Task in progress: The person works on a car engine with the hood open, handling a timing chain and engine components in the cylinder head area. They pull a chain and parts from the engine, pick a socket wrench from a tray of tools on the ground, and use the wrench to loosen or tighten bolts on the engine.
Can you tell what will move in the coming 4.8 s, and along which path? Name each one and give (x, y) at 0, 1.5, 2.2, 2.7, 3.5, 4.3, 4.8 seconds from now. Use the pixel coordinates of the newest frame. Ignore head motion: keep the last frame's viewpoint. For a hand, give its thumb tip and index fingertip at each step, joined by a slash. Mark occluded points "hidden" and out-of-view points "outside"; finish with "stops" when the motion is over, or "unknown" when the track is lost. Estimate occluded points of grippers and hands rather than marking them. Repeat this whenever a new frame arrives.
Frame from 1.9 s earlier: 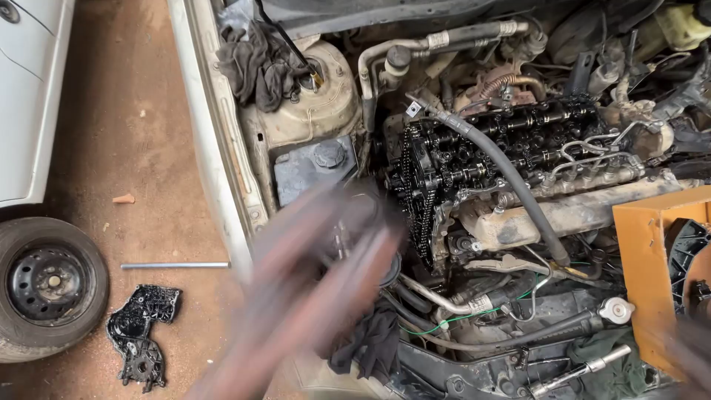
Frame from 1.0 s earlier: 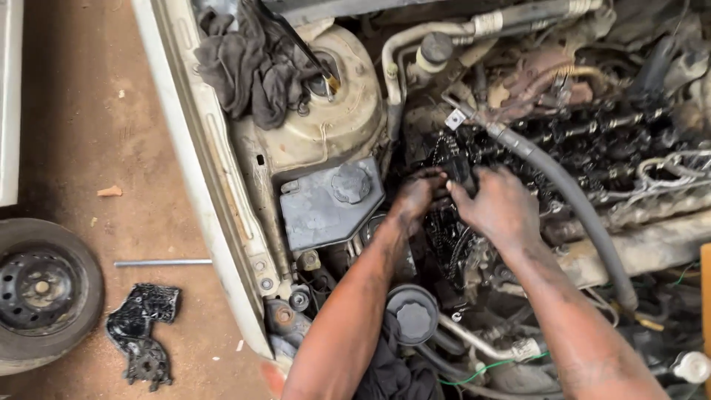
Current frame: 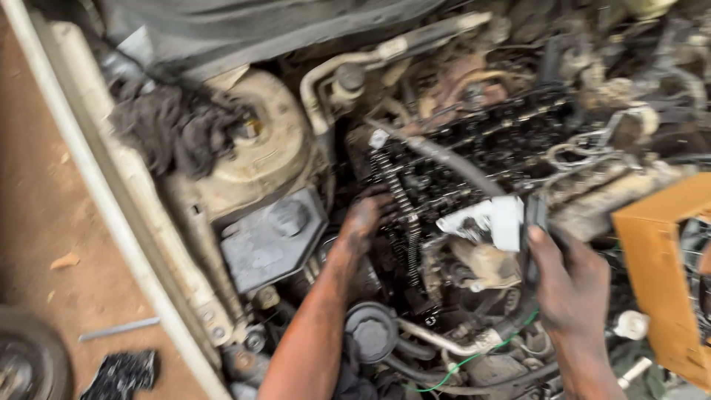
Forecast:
metal timing chain: (407, 217) (407, 217) (405, 202) (403, 204) (409, 197) (381, 189) (372, 187)
left hand: (387, 197)/(390, 186) (395, 232)/(394, 235) (400, 200)/(402, 199) (419, 190)/(403, 203) (388, 198)/(382, 195) (384, 170)/(386, 151) (379, 170)/(375, 152)
right hand: (541, 233)/(534, 237) (629, 321)/(632, 308) (413, 246)/(441, 227) (419, 245)/(443, 229) (419, 237)/(443, 224) (400, 183)/(418, 161) (384, 169)/(402, 150)

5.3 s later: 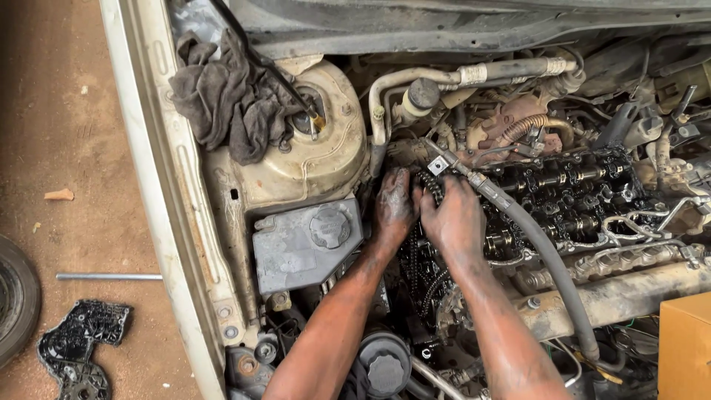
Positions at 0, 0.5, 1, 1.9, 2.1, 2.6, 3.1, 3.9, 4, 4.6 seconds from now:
metal timing chain: (425, 211) (435, 229) (435, 245) (423, 275) (427, 303) (438, 341) (444, 330) outside outside outside
left hand: (413, 190)/(408, 178) (416, 206)/(406, 182) (410, 190)/(423, 171) (405, 236)/(419, 218) (388, 274)/(416, 260) (419, 318)/(449, 308) (420, 304)/(432, 289) outside outside outside
right hand: (428, 194)/(446, 183) (440, 236)/(464, 214) (437, 266)/(466, 249) (422, 310)/(445, 304) (432, 348)/(453, 338) (434, 377)/(452, 374) (437, 364)/(454, 363) outside outside outside

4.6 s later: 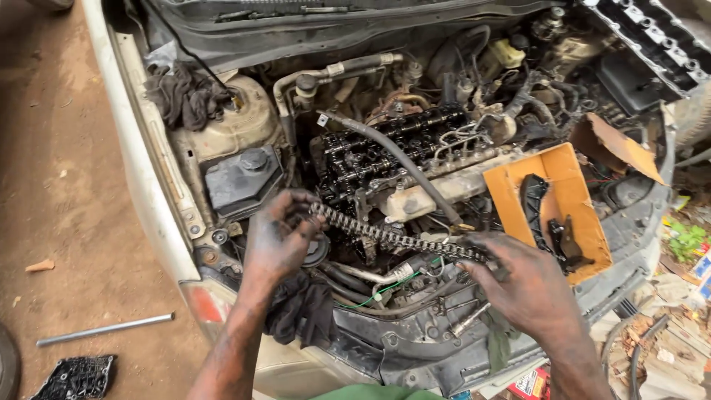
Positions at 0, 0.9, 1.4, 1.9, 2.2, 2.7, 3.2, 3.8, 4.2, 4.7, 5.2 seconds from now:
metal timing chain: (391, 237) (448, 283) (418, 280) (431, 294) (515, 233) (544, 213) (548, 204) (545, 203) stops
left hand: (319, 215)/(315, 197) (429, 327)/(428, 313) (399, 271)/(407, 255) (421, 301)/(426, 289) (390, 318)/(396, 300) (318, 319)/(321, 301) (312, 180)/(314, 176) (344, 174)/(342, 175) (348, 168)/(342, 171) (345, 177)/(348, 181) (337, 166)/(339, 171)
right hand: (465, 266)/(470, 237) (479, 266)/(485, 240) (444, 309)/(454, 286) (425, 317)/(465, 268) (505, 239)/(542, 224) (530, 216)/(562, 204) (519, 194)/(544, 185) (369, 175)/(371, 168) (374, 173)/(376, 170) (373, 175)/(374, 169) (383, 176)/(382, 172)

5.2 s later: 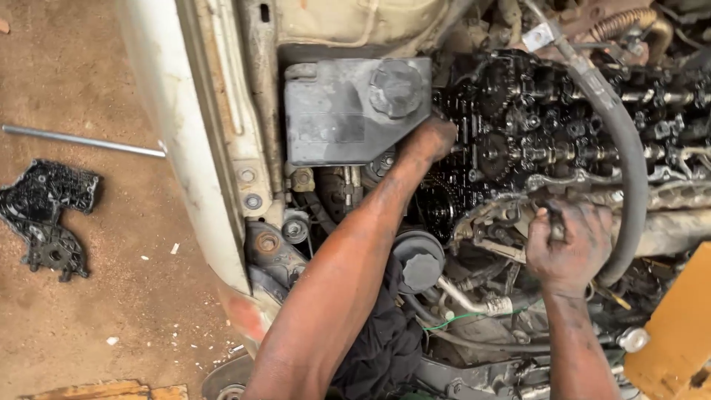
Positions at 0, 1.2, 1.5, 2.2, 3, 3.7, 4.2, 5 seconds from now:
grey rubber hose with metal bracket: (624, 139) (624, 139) (624, 139) (560, 170) (570, 173) (589, 166) (624, 173) (458, 185)
left hand: (473, 141)/(468, 142) (508, 168)/(487, 136) (522, 161)/(495, 121) (588, 171)/(568, 159) (614, 199)/(547, 159) (698, 195)/(646, 175) (703, 167)/(665, 158) (509, 211)/(490, 174)
right hand: (548, 214)/(550, 207) (536, 216)/(540, 208) (537, 212)/(548, 204) (501, 256)/(512, 220) (590, 346)/(603, 340) (618, 303)/(608, 295) (668, 353)/(656, 344) (442, 343)/(430, 343)

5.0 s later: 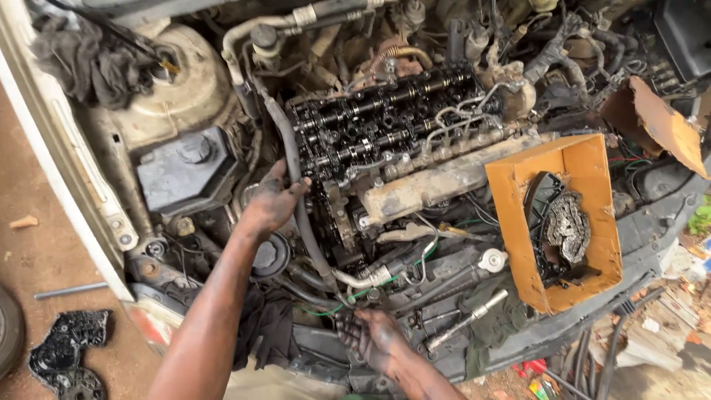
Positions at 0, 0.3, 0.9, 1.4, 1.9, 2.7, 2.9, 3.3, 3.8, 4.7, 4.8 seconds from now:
metal socket wrench: (468, 320) (468, 320) (468, 320) (502, 336) (567, 368) (452, 380) (435, 377) (397, 399) outside (479, 300) (480, 296)
left hand: (309, 180)/(300, 166) (313, 185)/(283, 170) (416, 324)/(420, 299) (413, 327)/(413, 314) (431, 346)/(442, 334) (423, 371)/(394, 344) (401, 368)/(375, 335) (383, 394)/(362, 363) outside/(402, 386) (370, 100)/(360, 98) (369, 96)/(361, 96)
right hand: (361, 311)/(349, 314) (371, 320)/(364, 320) (469, 327)/(475, 335) (458, 323)/(461, 332) (496, 346)/(496, 348) (432, 364)/(425, 355) (446, 347)/(457, 329) (481, 325)/(511, 305) (429, 376)/(424, 334) (451, 310)/(456, 310) (452, 309)/(457, 309)

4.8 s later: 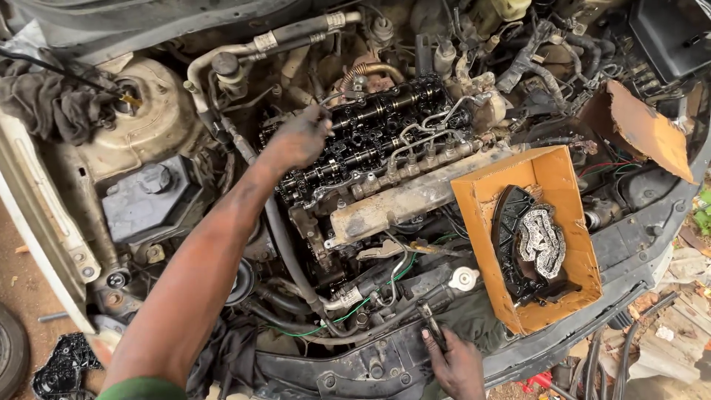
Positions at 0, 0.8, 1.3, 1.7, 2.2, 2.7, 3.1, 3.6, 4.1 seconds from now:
metal socket wrench: (434, 328) (438, 326) (437, 325) (436, 322) (436, 320) (439, 321) (438, 318) (424, 317) (367, 380)
left hand: (330, 122)/(326, 121) (327, 161)/(341, 145) (329, 156)/(344, 136) (334, 162)/(343, 138) (386, 142)/(370, 139) (423, 150)/(399, 130) (389, 157)/(374, 128) (348, 308)/(349, 308) (346, 394)/(337, 370)
right hand: (427, 334)/(433, 333) (429, 330)/(434, 329) (428, 330)/(434, 330) (428, 328)/(433, 327) (427, 328)/(433, 332) (430, 328)/(433, 331) (429, 325)/(435, 334) (414, 329)/(422, 337) outside

